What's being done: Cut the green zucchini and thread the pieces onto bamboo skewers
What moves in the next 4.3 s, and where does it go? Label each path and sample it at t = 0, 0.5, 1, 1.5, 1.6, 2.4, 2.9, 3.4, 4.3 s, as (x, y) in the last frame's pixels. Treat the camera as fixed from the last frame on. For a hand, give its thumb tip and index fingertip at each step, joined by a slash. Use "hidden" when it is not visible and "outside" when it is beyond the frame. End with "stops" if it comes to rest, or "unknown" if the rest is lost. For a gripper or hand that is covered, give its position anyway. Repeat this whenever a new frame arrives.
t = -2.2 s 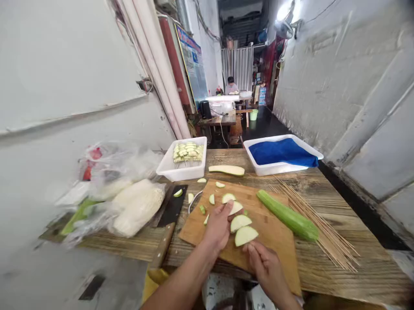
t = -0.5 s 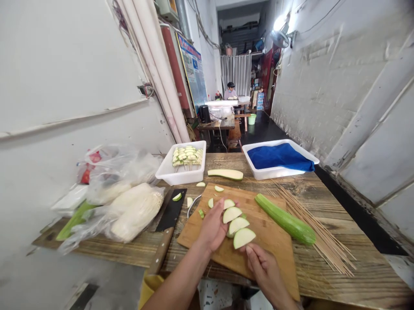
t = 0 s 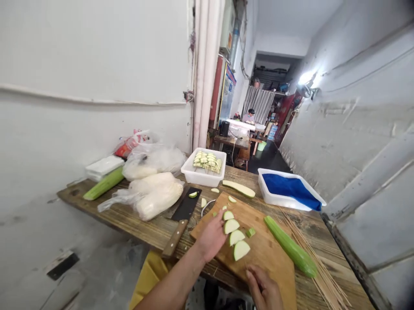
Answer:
bamboo skewer with zucchini slices: (235, 233) (225, 186) (212, 157) hidden hidden hidden hidden hidden hidden
green zucchini half: (290, 246) (290, 246) (290, 246) (290, 246) (290, 246) (290, 246) (284, 242) (282, 238) (260, 240)
left hand: (224, 210)/(230, 209) (208, 227)/(211, 216) unknown
right hand: (248, 275)/(244, 271) (235, 206)/(235, 208) (211, 159)/(215, 157) (228, 164)/(232, 164) (250, 175)/(251, 178) (320, 264)/(319, 260) (294, 256)/(298, 243) (289, 249)/(291, 237) (266, 252)/(266, 237)

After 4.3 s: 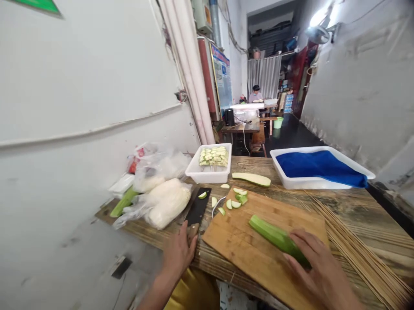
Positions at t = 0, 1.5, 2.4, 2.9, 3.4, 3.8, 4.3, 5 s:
green zucchini half: (279, 239) (289, 242) (277, 234) (273, 231) (275, 233) (274, 231) (273, 230) (267, 231)
cleaver with wooden handle: (196, 214) (240, 236) (350, 272) (310, 239) (307, 239) (308, 241) (302, 242) (302, 240)
left hand: (194, 234)/(189, 220) (215, 203)/(215, 193) (279, 243)/(280, 221) (278, 232)/(283, 231) (277, 231)/(283, 232) (278, 231)/(283, 233) (277, 230)/(281, 232) (271, 230)/(277, 230)
right hand: (289, 254)/(287, 236) (248, 276)/(248, 269) outside (348, 277)/(346, 279) (347, 274)/(344, 274) (342, 269)/(342, 277) (329, 264)/(331, 272) (331, 266)/(332, 272)

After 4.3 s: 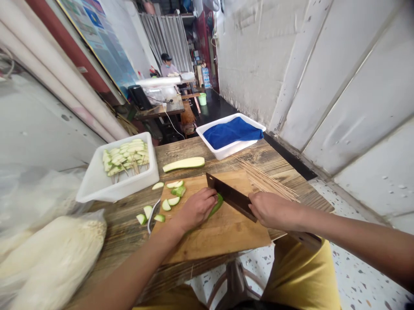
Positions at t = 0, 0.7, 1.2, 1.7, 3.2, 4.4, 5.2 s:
green zucchini half: (211, 208) (206, 212) (206, 210) (206, 212) (200, 217) (197, 220) (196, 220)
cleaver with wooden handle: (237, 200) (234, 200) (232, 203) (228, 194) (227, 208) (226, 210) (225, 216)
left hand: (217, 203)/(220, 202) (212, 206)/(217, 202) (212, 205)/(217, 202) (211, 210)/(215, 204) (207, 212)/(212, 207) (203, 215)/(209, 211) unknown
right hand: (253, 207)/(256, 210) (253, 209)/(255, 212) (251, 213)/(253, 215) (247, 202)/(250, 204) (247, 218)/(249, 218) (245, 222)/(248, 222) (242, 226)/(244, 229)

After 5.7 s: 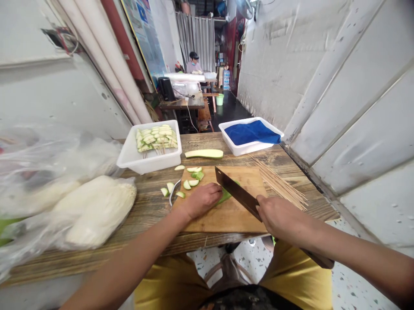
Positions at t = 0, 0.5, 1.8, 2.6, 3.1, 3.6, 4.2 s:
cleaver with wooden handle: (243, 196) (243, 198) (240, 201) (236, 201) (236, 204) (233, 206) (231, 205)
left hand: (221, 198)/(225, 197) (221, 197)/(223, 196) (217, 198)/(220, 199) (214, 201)/(217, 200) (214, 200)/(216, 200) (210, 202)/(214, 202) (210, 203)/(213, 202)
right hand: (260, 210)/(261, 211) (259, 208)/(262, 213) (255, 211)/(258, 217) (255, 216)/(256, 220) (252, 217)/(254, 220) (249, 218)/(250, 222) (249, 219)/(251, 224)

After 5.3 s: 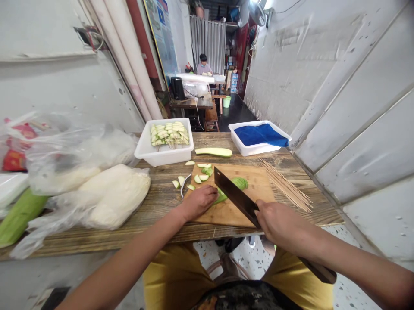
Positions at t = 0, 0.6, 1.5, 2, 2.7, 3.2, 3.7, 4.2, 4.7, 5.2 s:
cleaver with wooden handle: (241, 199) (240, 204) (238, 204) (232, 206) (235, 204) (230, 207) (231, 205) (230, 208) stops
right hand: (259, 213)/(259, 217) (254, 215)/(257, 222) (255, 217)/(255, 222) (250, 220)/(250, 224) (251, 217)/(251, 223) (246, 217)/(248, 224) (248, 217)/(248, 222) (245, 221)/(246, 227) stops

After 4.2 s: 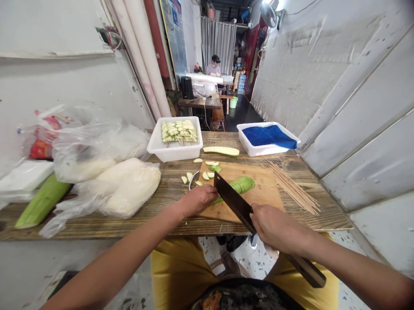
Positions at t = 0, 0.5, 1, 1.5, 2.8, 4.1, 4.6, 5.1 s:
cleaver with wooden handle: (239, 205) (237, 207) (237, 205) (234, 207) (231, 207) (231, 211) (244, 193) (259, 173)
left hand: (216, 198)/(221, 199) (214, 200)/(218, 200) (214, 199)/(217, 199) (213, 201)/(217, 201) (209, 202)/(213, 203) (208, 201)/(209, 205) (211, 204)/(214, 194) (215, 202)/(213, 185)
right hand: (254, 218)/(254, 223) (252, 217)/(252, 222) (253, 218)/(252, 223) (248, 218)/(249, 224) (244, 216)/(247, 225) (248, 224)/(248, 232) (260, 200)/(261, 209) (273, 187)/(276, 187)

